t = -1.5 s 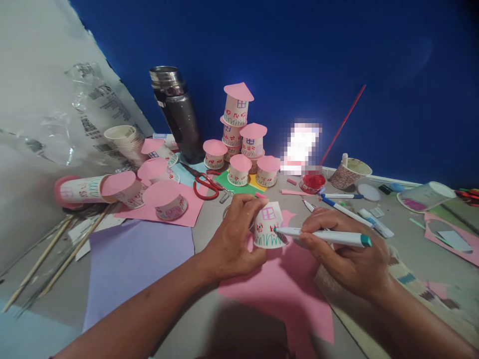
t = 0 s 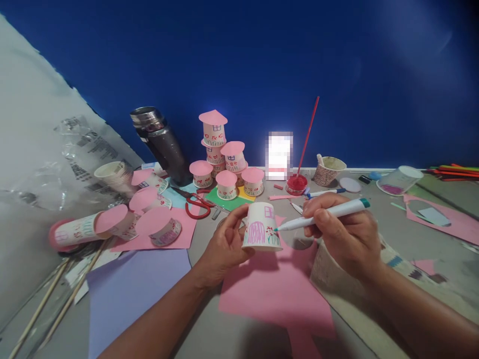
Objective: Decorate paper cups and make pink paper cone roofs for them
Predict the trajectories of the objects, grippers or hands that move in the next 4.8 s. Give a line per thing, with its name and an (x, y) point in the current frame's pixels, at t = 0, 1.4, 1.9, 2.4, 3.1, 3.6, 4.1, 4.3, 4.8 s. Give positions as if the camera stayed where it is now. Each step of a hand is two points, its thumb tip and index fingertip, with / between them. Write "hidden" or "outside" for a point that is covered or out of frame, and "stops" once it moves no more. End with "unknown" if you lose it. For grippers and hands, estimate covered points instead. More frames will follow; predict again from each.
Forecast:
white paper cup with drawn flowers and windows: (261, 226) (262, 227) (263, 226) (262, 225) (260, 226) (267, 237) (261, 233) (262, 234) (263, 237)
white marker with green end: (323, 214) (323, 216) (319, 218) (320, 216) (282, 213) (281, 215) (320, 215) (310, 219) (300, 225)
left hand: (261, 251)/(251, 207) (260, 252)/(252, 207) (261, 251)/(252, 207) (260, 251)/(252, 206) (257, 252)/(249, 202) (262, 262)/(257, 209) (258, 254)/(255, 210) (260, 255)/(257, 212) (262, 259)/(259, 213)
right hand: (315, 211)/(304, 224) (306, 213)/(302, 231) (304, 212)/(301, 227) (306, 211)/(302, 224) (268, 251)/(268, 205) (275, 257)/(265, 207) (302, 220)/(295, 224) (294, 222)/(290, 227) (286, 229)/(285, 236)

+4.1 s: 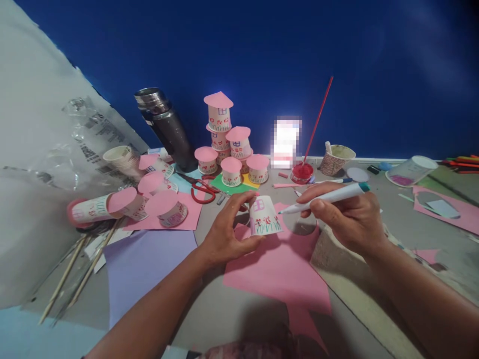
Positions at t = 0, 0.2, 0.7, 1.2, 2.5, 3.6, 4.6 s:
white marker with green end: (325, 198) (314, 202) (304, 209) (303, 209) (320, 189) (319, 201) (316, 202)
right hand: (306, 204)/(298, 207) (298, 205)/(294, 211) (290, 212)/(287, 219) (290, 211)/(287, 221) (306, 187)/(302, 199) (300, 200)/(300, 210) (297, 202)/(298, 212)

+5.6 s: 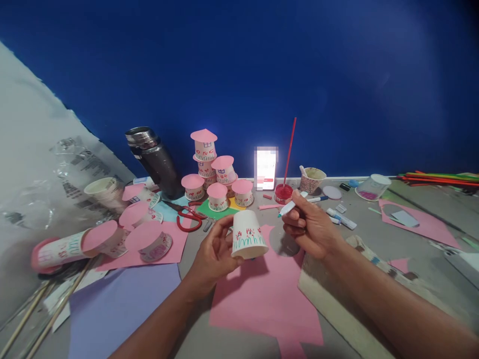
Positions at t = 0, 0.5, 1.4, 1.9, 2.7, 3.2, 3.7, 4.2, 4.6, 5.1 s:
white paper cup with drawn flowers and windows: (248, 235) (247, 239) (241, 231) (246, 228) (274, 272) (277, 286) (254, 236) (236, 220) (283, 261) (277, 266)
white marker with green end: (292, 203) (293, 211) (279, 217) (277, 219) (286, 227) (281, 230) (312, 182) (320, 203) (329, 229) (335, 225)
left hand: (244, 258)/(236, 218) (244, 266)/(239, 219) (223, 231)/(253, 238) (226, 235)/(255, 236) (246, 284)/(253, 239) (265, 331)/(272, 251) (254, 259)/(244, 223) (243, 241)/(223, 214) (277, 285)/(290, 266) (245, 256)/(252, 258)
right hand: (293, 188)/(298, 211) (283, 201)/(285, 215) (262, 244)/(260, 210) (260, 241)/(259, 217) (289, 255)/(271, 236) (283, 257)/(265, 234) (316, 172)/(300, 183) (303, 202)/(296, 206) (313, 228)/(307, 225) (327, 221)/(317, 223)

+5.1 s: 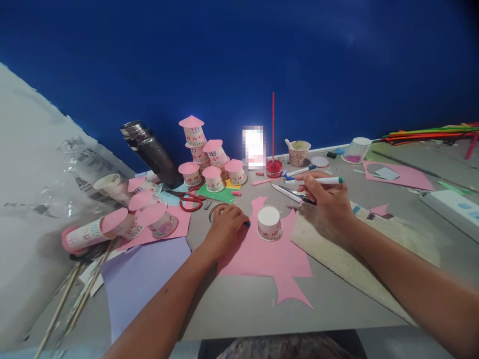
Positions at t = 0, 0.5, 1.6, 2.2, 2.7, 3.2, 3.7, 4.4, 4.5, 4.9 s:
white paper cup with drawn flowers and windows: (269, 223) (269, 223) (269, 223) (268, 210) (247, 187) (227, 184) (228, 186) stops
white marker with green end: (317, 182) (292, 204) (255, 196) (256, 187) stops
green marker cap: (246, 224) (249, 214) (241, 202) hidden hidden hidden hidden hidden hidden hidden
white marker with pink end: (287, 193) (287, 193) (285, 191) (291, 181) (302, 159) (272, 151) (270, 170) stops
left hand: (242, 222)/(249, 224) (249, 217)/(256, 214) (237, 201)/(240, 197) (262, 222)/(263, 195) (247, 202)/(235, 175) (227, 202)/(214, 174) (232, 200)/(216, 174) (231, 207)/(219, 175) stops
right hand: (304, 174)/(297, 179) (281, 202)/(279, 205) (293, 194)/(295, 195) (298, 190)/(296, 193) (304, 180)/(295, 158) (271, 145)/(262, 151) (255, 172)/(253, 179) stops

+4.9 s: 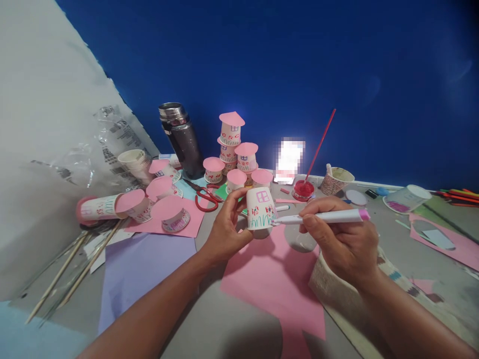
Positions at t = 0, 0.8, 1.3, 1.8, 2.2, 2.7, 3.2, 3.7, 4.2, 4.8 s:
white paper cup with drawn flowers and windows: (260, 208) (262, 210) (261, 213) (261, 214) (262, 216) (261, 218) (262, 221) (265, 226) (275, 241) (276, 235)
white marker with pink end: (322, 217) (319, 221) (313, 228) (308, 227) (306, 229) (306, 228) (304, 231) (317, 218) (323, 203) (338, 236)
left hand: (256, 231)/(253, 192) (256, 232)/(254, 194) (260, 234)/(257, 195) (259, 234)/(259, 197) (258, 234)/(261, 200) (260, 235)/(261, 202) (268, 240)/(266, 205) (269, 244)/(270, 206) (285, 285)/(288, 220) (271, 253)/(276, 217)
right hand: (305, 215)/(301, 221) (300, 220)/(298, 230) (296, 226)/(292, 236) (293, 224)/(293, 238) (291, 228)/(288, 240) (291, 226)/(292, 238) (290, 229)/(288, 241) (300, 215)/(299, 225) (308, 201)/(311, 217) (329, 232)/(326, 242)

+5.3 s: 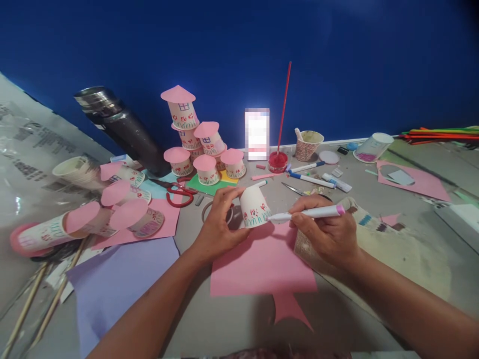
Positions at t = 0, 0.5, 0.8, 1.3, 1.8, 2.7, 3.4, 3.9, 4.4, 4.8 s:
white paper cup with drawn flowers and windows: (254, 207) (255, 207) (255, 207) (256, 210) (256, 210) (255, 213) (255, 216) stops
white marker with pink end: (307, 213) (307, 214) (308, 212) (305, 220) (309, 217) (303, 226) (304, 227) (302, 229) stops
left hand: (250, 223)/(247, 190) (250, 225)/(249, 191) (250, 225)/(248, 190) (251, 226)/(250, 193) (253, 227)/(251, 194) (254, 232)/(252, 196) (255, 234)/(253, 197) (256, 235)/(254, 198) (257, 234)/(253, 198) (264, 237)/(255, 199)
right hand: (293, 213)/(291, 219) (294, 214)/(292, 221) (296, 211)/(295, 220) (291, 220)/(290, 228) (294, 215)/(293, 223) (288, 224)/(286, 234) (288, 227)/(286, 235) (286, 228)/(284, 236) stops

